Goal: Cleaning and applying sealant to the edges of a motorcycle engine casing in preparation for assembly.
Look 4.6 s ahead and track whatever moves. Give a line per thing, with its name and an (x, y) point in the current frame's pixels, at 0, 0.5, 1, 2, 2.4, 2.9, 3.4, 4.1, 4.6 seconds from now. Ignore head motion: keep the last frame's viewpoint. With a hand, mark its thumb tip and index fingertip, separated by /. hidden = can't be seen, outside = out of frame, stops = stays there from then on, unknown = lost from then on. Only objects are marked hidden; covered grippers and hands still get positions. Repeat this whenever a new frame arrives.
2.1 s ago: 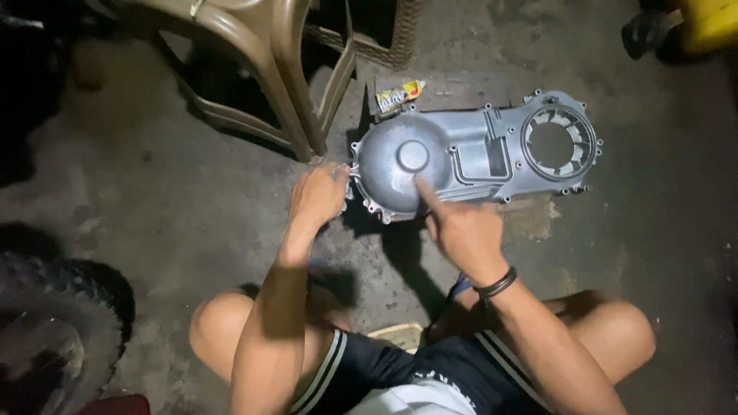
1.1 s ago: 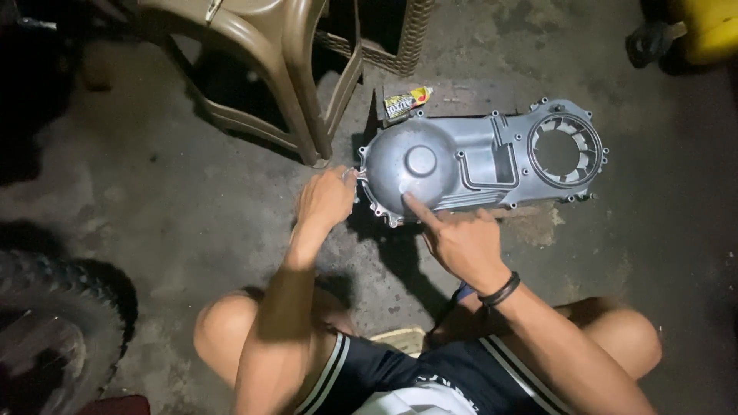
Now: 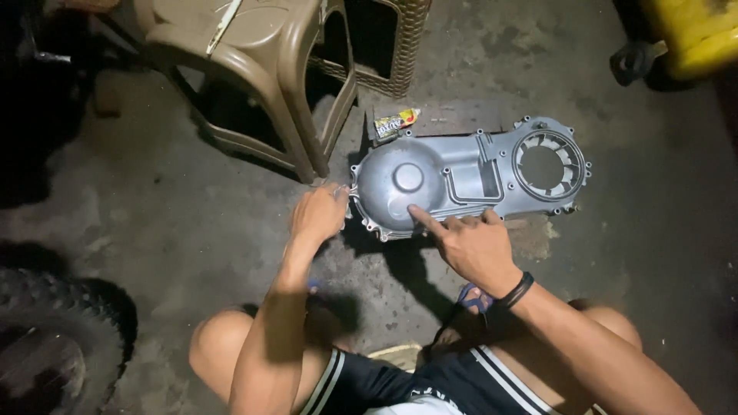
silver engine casing cover: (467, 182) (467, 178) (469, 178) (474, 176) (474, 174) (473, 170) (477, 170) (471, 165) (469, 162)
crumpled grey rag: (346, 206) (345, 208) (355, 202) (373, 192) (370, 188) (368, 185) (375, 181) (375, 170) (375, 167)
left hand: (342, 187)/(336, 190) (347, 180)/(339, 185) (360, 176)/(354, 190) (381, 166)/(372, 192) (378, 165)/(370, 193) (383, 171)/(372, 194) (386, 169)/(375, 190) (391, 160)/(378, 185) (386, 156)/(376, 181)
right hand: (446, 234)/(414, 211) (441, 241)/(410, 215) (442, 241)/(421, 208) (456, 239)/(434, 205) (459, 237)/(438, 204) (469, 228)/(438, 201) (473, 237)/(446, 202) (478, 219)/(450, 190) (475, 219)/(435, 188)

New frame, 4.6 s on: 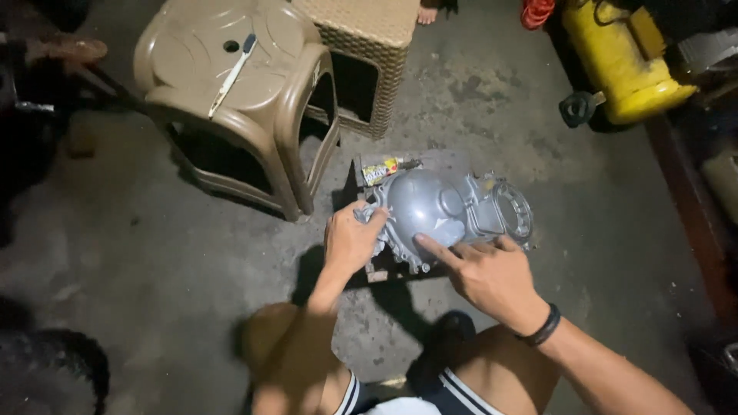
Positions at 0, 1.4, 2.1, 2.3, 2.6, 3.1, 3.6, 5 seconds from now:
right hand: (459, 266)/(424, 237) (466, 274)/(449, 238) (464, 266)/(453, 234) (466, 281)/(453, 246) (461, 281)/(445, 252) (455, 263)/(444, 229) (461, 272)/(444, 243) (458, 250)/(415, 223)

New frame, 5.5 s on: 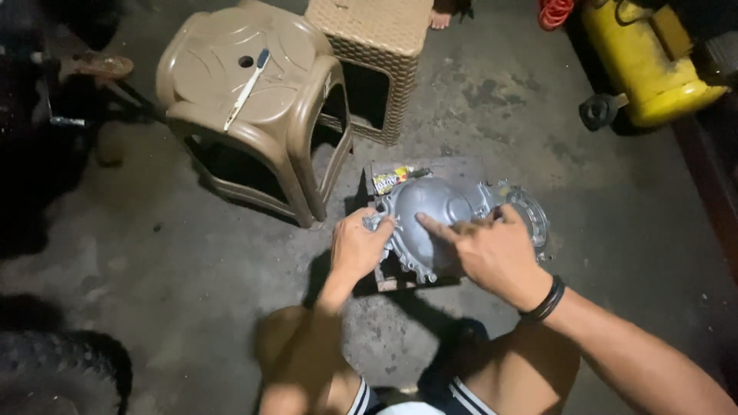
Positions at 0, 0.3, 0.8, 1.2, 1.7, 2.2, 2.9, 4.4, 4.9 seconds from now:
right hand: (465, 242)/(424, 216) (467, 248)/(430, 217) (457, 270)/(440, 241) (456, 259)/(444, 229) (445, 265)/(432, 235) (440, 249)/(434, 221) (440, 255)/(435, 223) (442, 255)/(441, 227) (443, 260)/(443, 230)

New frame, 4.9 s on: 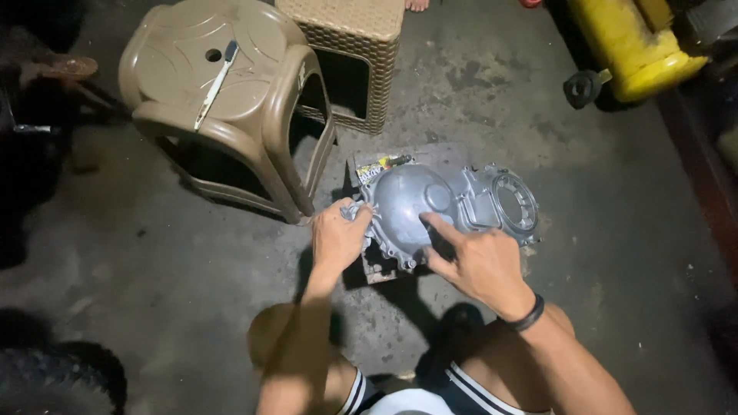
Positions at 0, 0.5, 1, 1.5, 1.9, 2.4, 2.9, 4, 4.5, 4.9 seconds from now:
right hand: (429, 252)/(429, 221) (420, 247)/(423, 217) (428, 260)/(429, 226) (451, 268)/(447, 227) (440, 281)/(420, 240) (448, 269)/(440, 231) (447, 275)/(431, 240) (458, 263)/(430, 232) (444, 262)/(417, 224) (464, 257)/(439, 222)

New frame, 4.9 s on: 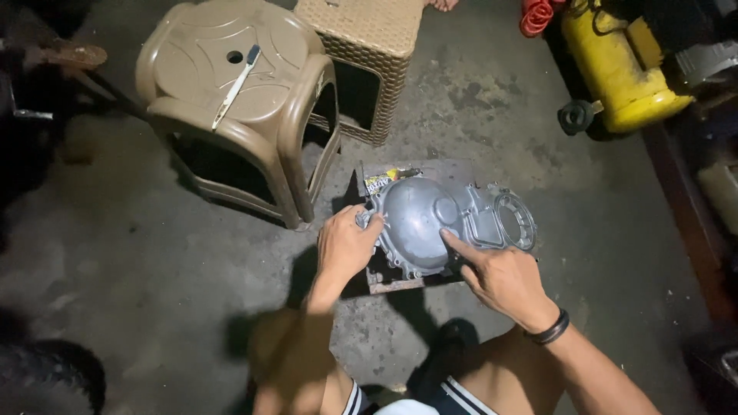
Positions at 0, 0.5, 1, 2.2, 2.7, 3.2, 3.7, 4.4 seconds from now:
right hand: (470, 270)/(446, 235) (456, 258)/(435, 225) (440, 245)/(427, 218) (453, 251)/(462, 259) (435, 229)/(445, 240) (444, 246)/(458, 260) (448, 227)/(427, 213) (447, 257)/(461, 253)

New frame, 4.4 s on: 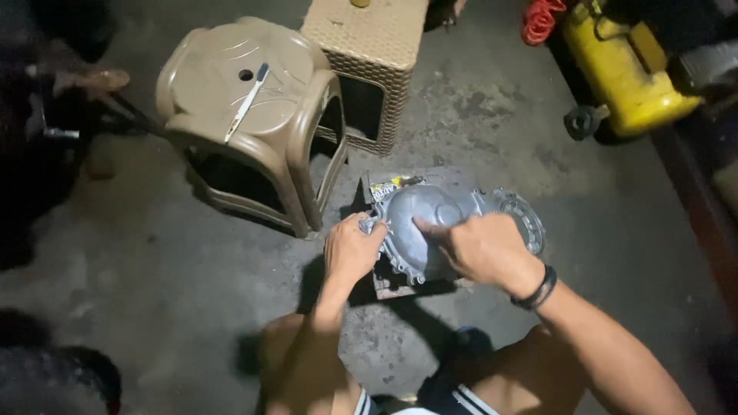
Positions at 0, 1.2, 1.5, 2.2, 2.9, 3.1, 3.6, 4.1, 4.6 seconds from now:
right hand: (449, 259)/(464, 256) (450, 212)/(464, 223) (446, 204)/(459, 216) (441, 230)/(453, 239) (447, 241)/(460, 239) (461, 244)/(438, 224) (459, 280)/(427, 250) (473, 280)/(445, 246) (463, 270)/(437, 238)

